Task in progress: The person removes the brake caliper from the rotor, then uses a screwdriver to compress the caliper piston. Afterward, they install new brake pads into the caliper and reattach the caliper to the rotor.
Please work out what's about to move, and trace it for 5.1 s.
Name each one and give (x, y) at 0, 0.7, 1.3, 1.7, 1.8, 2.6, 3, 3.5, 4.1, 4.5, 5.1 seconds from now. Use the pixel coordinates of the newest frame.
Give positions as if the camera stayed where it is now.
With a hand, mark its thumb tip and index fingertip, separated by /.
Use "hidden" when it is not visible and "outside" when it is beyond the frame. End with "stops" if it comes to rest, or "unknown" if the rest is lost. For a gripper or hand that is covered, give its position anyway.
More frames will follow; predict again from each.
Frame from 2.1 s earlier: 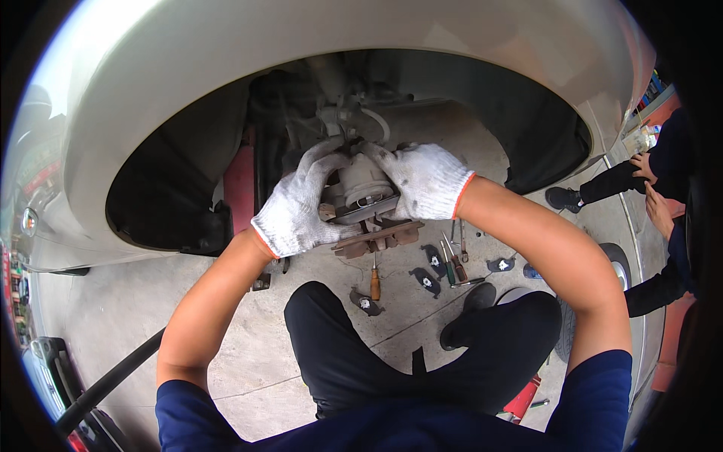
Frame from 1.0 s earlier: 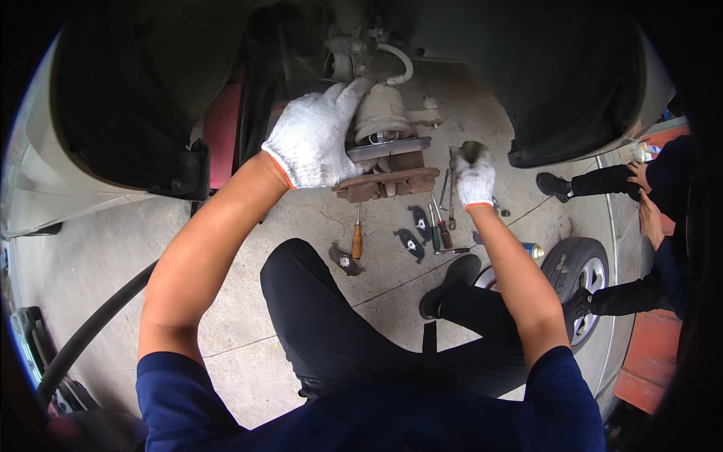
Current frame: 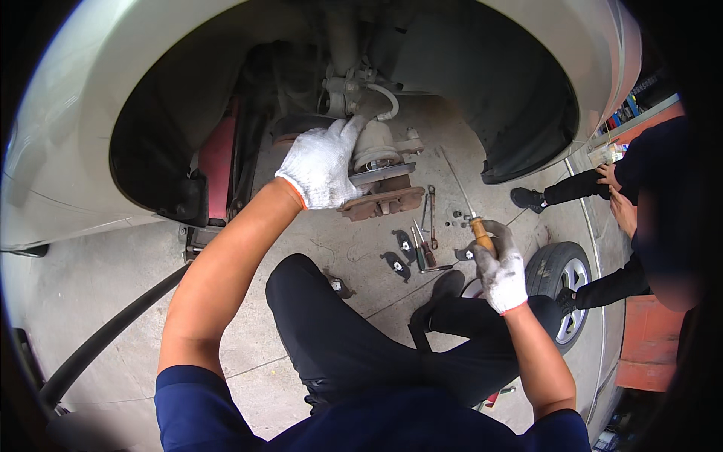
orange-handled screwdriver: (473, 216) (52, 376) (278, 216) (305, 202) (306, 201) (333, 206) (329, 206) (305, 219) (278, 234) (316, 219) (309, 228)
brake caliper: (380, 168) (387, 163) (376, 128) (378, 168) (379, 166) (387, 170) (381, 168) (375, 170) (374, 165) (386, 164) (389, 165)
left hand: (366, 184)/(357, 116) (379, 179)/(363, 117) (365, 167)/(358, 124) (373, 183)/(362, 123) (372, 182)/(358, 119) (366, 187)/(360, 118) (369, 183)/(353, 120) (358, 187)/(339, 124) (367, 182)/(346, 120) (376, 180)/(356, 118) (375, 186)/(357, 119)
right hand: (473, 250)/(477, 229) (473, 182)/(471, 163) (298, 251)/(287, 226) (242, 267)/(228, 239) (230, 261)/(222, 236) (251, 271)/(243, 243) (247, 272)/(245, 246) (318, 97)/(338, 100) (225, 362)/(219, 325) (231, 312)/(222, 289) (238, 313)/(235, 308)

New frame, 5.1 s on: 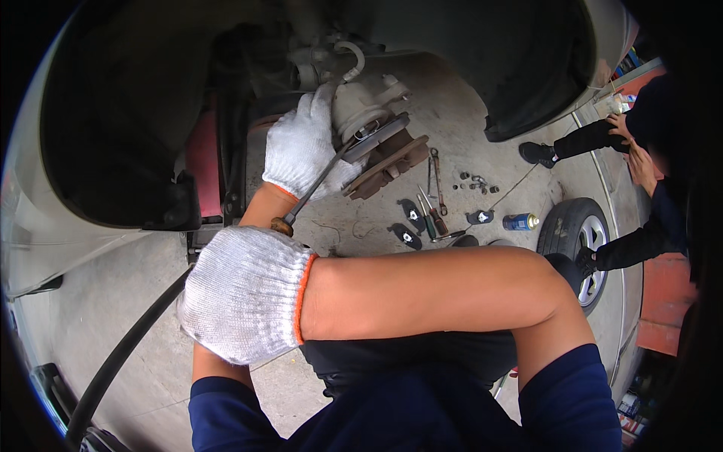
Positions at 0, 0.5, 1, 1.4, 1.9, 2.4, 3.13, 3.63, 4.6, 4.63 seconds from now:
orange-handled screwdriver: (293, 215) (258, 255) (345, 190) (411, 146) (471, 109) (465, 112) (467, 107) (513, 151) (471, 136) (471, 137)
brake caliper: (371, 131) (375, 125) (366, 127) (363, 129) (354, 142) (352, 141) (360, 143) (353, 145) stops
grey brake pad: (376, 139) (379, 135) (373, 137) (366, 145) (357, 156) (353, 157) (361, 151) (357, 155) stops
left hand: (359, 156)/(324, 86) (360, 148)/(327, 84) (362, 146)/(325, 82) (367, 149)/(327, 85) (346, 159)/(330, 87) (351, 167)/(336, 81) (342, 157)/(335, 85) (343, 162)/(328, 94) stops
right hand: (221, 324)/(221, 318) (220, 344)/(206, 326) (399, 135)/(379, 80) (386, 140)/(365, 87) (377, 152)/(381, 102) (378, 145)/(375, 105) (437, 114)/(449, 103) (558, 181)/(574, 162) (517, 154)/(512, 130) (516, 156)/(508, 132)

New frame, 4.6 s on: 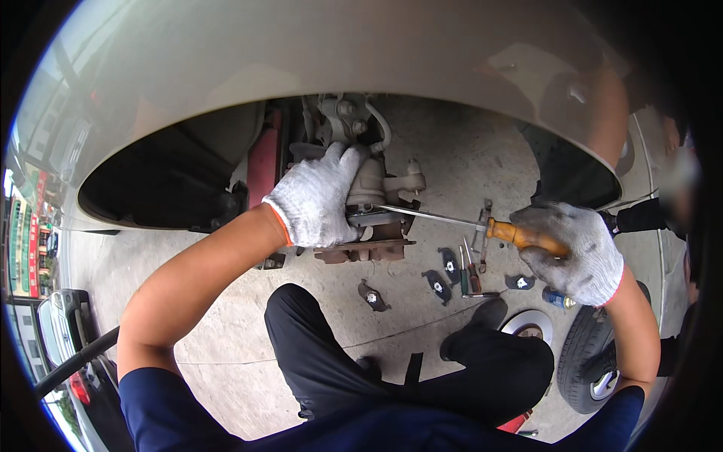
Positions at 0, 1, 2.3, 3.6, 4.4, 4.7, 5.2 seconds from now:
orange-handled screwdriver: (480, 225) (477, 217) (477, 203) (512, 190) (249, 230) (260, 241) (266, 243)
brake caliper: (368, 206) (370, 203) (368, 207) (376, 199) (326, 195) (371, 200) (365, 202)
grey brake pad: (371, 218) (371, 216) (374, 217) (391, 200) (378, 208) (372, 210) (369, 215)
left hand: (357, 223)/(352, 154) (360, 221)/(351, 156) (373, 212)/(369, 157) (379, 211)/(366, 148) (256, 246)/(275, 242) (251, 262)/(258, 249) (255, 258)/(249, 247)
right hand: (529, 254)/(523, 227) (516, 240)/(510, 212) (494, 220)/(503, 194) (507, 210)/(524, 201) (295, 266)/(292, 199) (392, 213)/(365, 135) (380, 219)/(371, 148)

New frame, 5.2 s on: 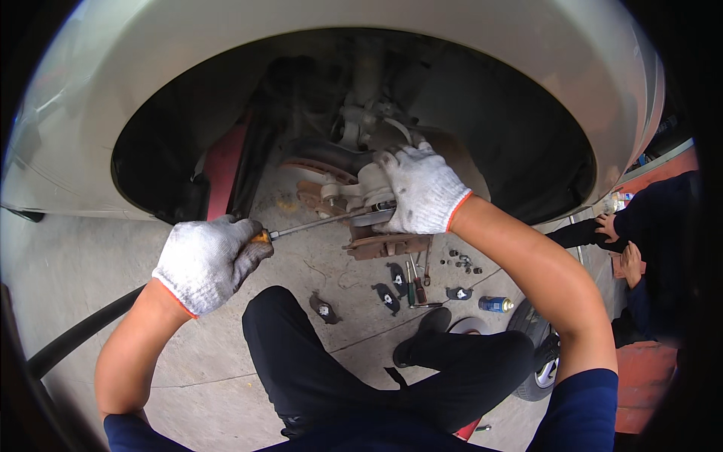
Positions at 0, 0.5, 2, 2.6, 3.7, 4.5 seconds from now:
left hand: (267, 250)/(252, 238) (257, 258)/(260, 223) (263, 263)/(260, 239) (257, 260)/(255, 234) (262, 255)/(258, 229) (262, 250)/(260, 224)

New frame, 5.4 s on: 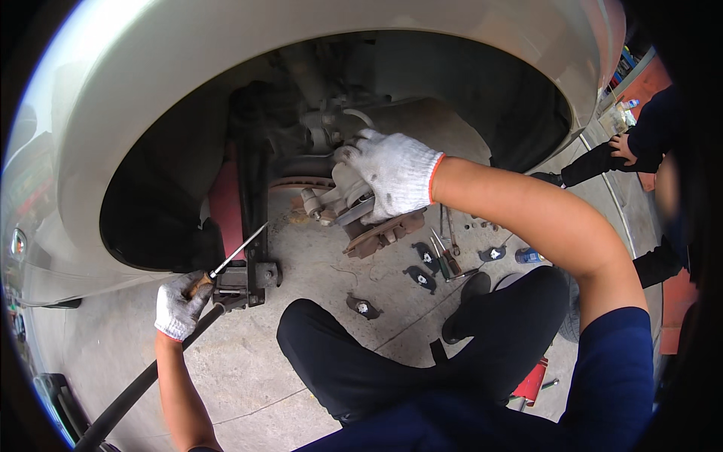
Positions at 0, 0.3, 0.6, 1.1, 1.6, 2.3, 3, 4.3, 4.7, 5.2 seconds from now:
orange-handled screwdriver: (217, 271) (288, 291) (320, 286) (310, 277) stops
brake caliper: (356, 202) (357, 199) (365, 195) (362, 194) (366, 199) (368, 196) (358, 194) (357, 195) (358, 191) (368, 186)
grey brake pad: (358, 211) (357, 207) (369, 202) (368, 201) (371, 206) (375, 200) (367, 199) stops
left hand: (211, 288)/(204, 277) (283, 303)/(281, 297) (311, 289)/(307, 283) (354, 219)/(323, 149) (368, 216)/(335, 155) (362, 216)/(331, 155) (349, 226)/(314, 159) (360, 219)/(326, 155) (308, 242)/(270, 183) (324, 204)/(316, 186)
right hand: (369, 214)/(346, 153) (375, 211)/(342, 149) (407, 198)/(411, 129) (393, 200)/(380, 143) (380, 203)/(364, 152) (384, 202)/(363, 147) (385, 200)/(368, 142) (400, 169)/(384, 138) (402, 165)/(398, 134) (405, 170)/(409, 153)

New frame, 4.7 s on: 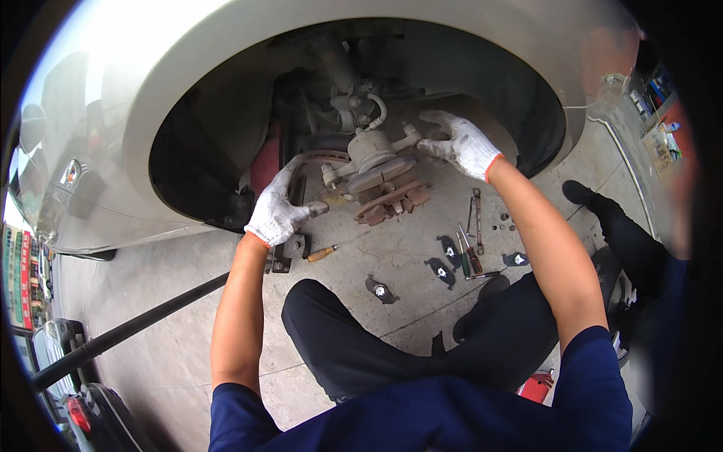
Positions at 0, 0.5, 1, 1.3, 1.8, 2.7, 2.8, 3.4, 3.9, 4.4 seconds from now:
left hand: (326, 209)/(301, 155) (346, 178)/(342, 162) (367, 212)/(366, 217) (367, 214)/(371, 221) (347, 217)/(359, 225) (321, 201)/(324, 160) (328, 207)/(333, 166) (355, 211)/(353, 164) (340, 191)/(342, 173) (356, 183)/(350, 187)
right hand: (418, 148)/(421, 121) (421, 153)/(429, 139) (429, 182)/(440, 187) (420, 186)/(430, 198) (413, 185)/(426, 196) (407, 181)/(416, 133) (412, 182)/(421, 133) (408, 178)/(414, 133) (418, 170)/(423, 145) (422, 171)/(417, 162)

